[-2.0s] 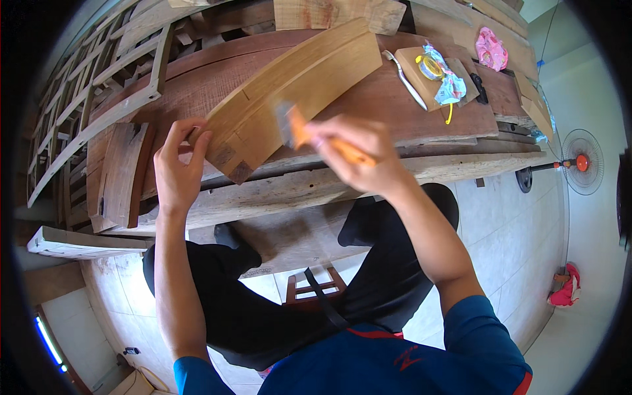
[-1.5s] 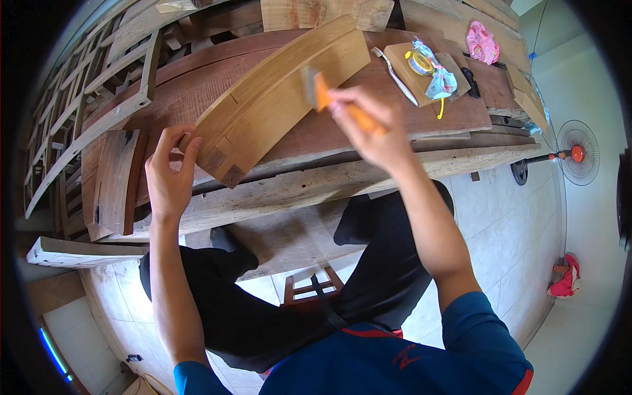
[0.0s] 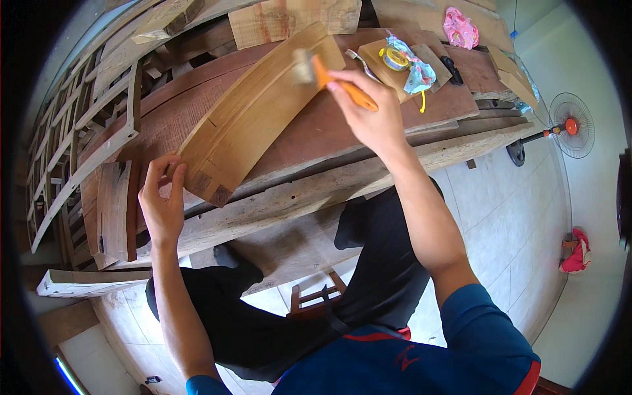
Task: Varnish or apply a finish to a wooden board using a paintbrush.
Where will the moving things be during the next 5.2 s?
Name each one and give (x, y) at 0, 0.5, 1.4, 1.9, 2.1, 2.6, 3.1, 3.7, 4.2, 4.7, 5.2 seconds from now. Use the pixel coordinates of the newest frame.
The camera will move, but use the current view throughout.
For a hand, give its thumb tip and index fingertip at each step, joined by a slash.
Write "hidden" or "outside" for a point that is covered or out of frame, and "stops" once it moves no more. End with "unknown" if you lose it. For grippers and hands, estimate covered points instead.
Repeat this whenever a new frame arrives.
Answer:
orange-handled paintbrush: (331, 80) (299, 123) (332, 88) (308, 122) (275, 130) (238, 192) (237, 175) (282, 129) (305, 95) (304, 116) (371, 54)
long golden wooden board: (259, 108) (259, 107) (255, 110) (254, 115) (254, 114) (248, 119) (249, 118) (248, 118) (251, 117) (248, 119) (253, 116)
right hand: (323, 90)/(322, 78) (303, 129)/(298, 119) (327, 98)/(327, 92) (296, 125)/(294, 113) (291, 143)/(281, 133) (260, 192)/(247, 179) (259, 199)/(245, 184) (297, 128)/(287, 120) (314, 112)/(305, 98) (327, 103)/(316, 102) (372, 58)/(369, 52)

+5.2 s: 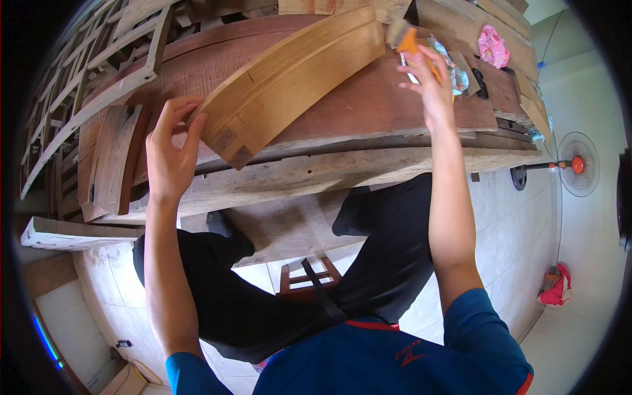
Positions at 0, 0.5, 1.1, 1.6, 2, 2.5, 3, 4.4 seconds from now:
orange-handled paintbrush: (415, 49) (397, 47) (412, 50) (318, 87) (277, 126) (266, 182) (288, 142) (341, 100)
left hand: (199, 116)/(197, 102) (198, 118)/(197, 105) (199, 117)/(198, 102) (198, 115)/(194, 101) (198, 112)/(194, 100) (197, 111)/(194, 98) (204, 115)/(201, 97) (214, 130)/(199, 84)
right hand: (416, 54)/(412, 47) (420, 57)/(401, 60) (407, 60)/(395, 55) (321, 111)/(306, 111) (284, 158)/(271, 152) (281, 190)/(276, 188) (299, 157)/(291, 158) (354, 95)/(336, 94)

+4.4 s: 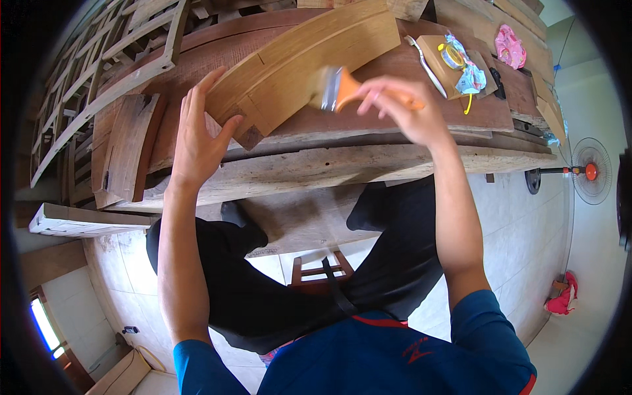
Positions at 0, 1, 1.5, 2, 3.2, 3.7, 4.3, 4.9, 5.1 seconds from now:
orange-handled paintbrush: (363, 93) (404, 69) (414, 55) (418, 55) (335, 90) (319, 92) (287, 156) (324, 103) (317, 106)
long golden wooden board: (301, 67) (305, 65) (306, 64) (305, 65) (312, 69) (314, 74) stops
left hand: (235, 118)/(220, 72) (234, 121)/(225, 74) (235, 123)/(228, 79) (237, 125)/(230, 82) (224, 100)/(222, 75) (239, 108)/(234, 76) (221, 112)/(209, 91) (230, 118)/(210, 73) (239, 120)/(218, 77)
right hand: (376, 89)/(359, 87) (415, 65)/(404, 54) (415, 61)/(406, 55) (422, 55)/(409, 51) (342, 112)/(325, 95) (330, 130)/(309, 95) (302, 160)/(280, 148) (335, 117)/(320, 95) (328, 121)/(315, 99)

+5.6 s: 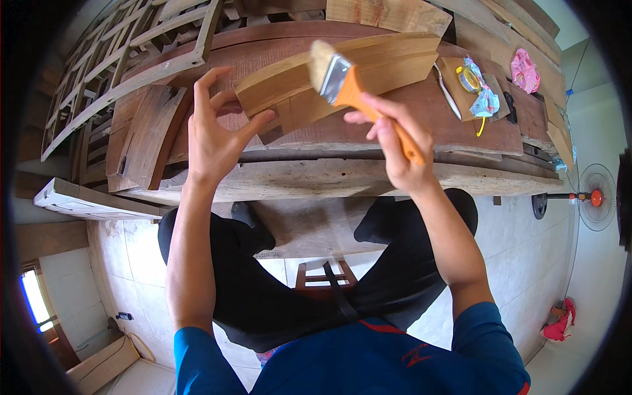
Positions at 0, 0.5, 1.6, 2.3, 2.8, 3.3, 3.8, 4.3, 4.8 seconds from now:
orange-handled paintbrush: (363, 104) (347, 116) (357, 115) (388, 94) (308, 116) (307, 123) (395, 77) (359, 101) (370, 97)
left hand: (269, 115)/(231, 72) (263, 119)/(235, 84) (258, 112)/(251, 95) (247, 124)/(244, 98) (246, 125)/(239, 105) (244, 127)/(240, 106) (250, 117)/(243, 102) (250, 118)/(245, 101) (255, 118)/(247, 99)
right hand: (371, 124)/(358, 101) (362, 134)/(346, 112) (367, 118)/(369, 102) (402, 94)/(390, 89) (303, 140)/(306, 112) (309, 133)/(308, 109) (402, 84)/(402, 73) (366, 109)/(371, 96) (375, 112)/(375, 94)

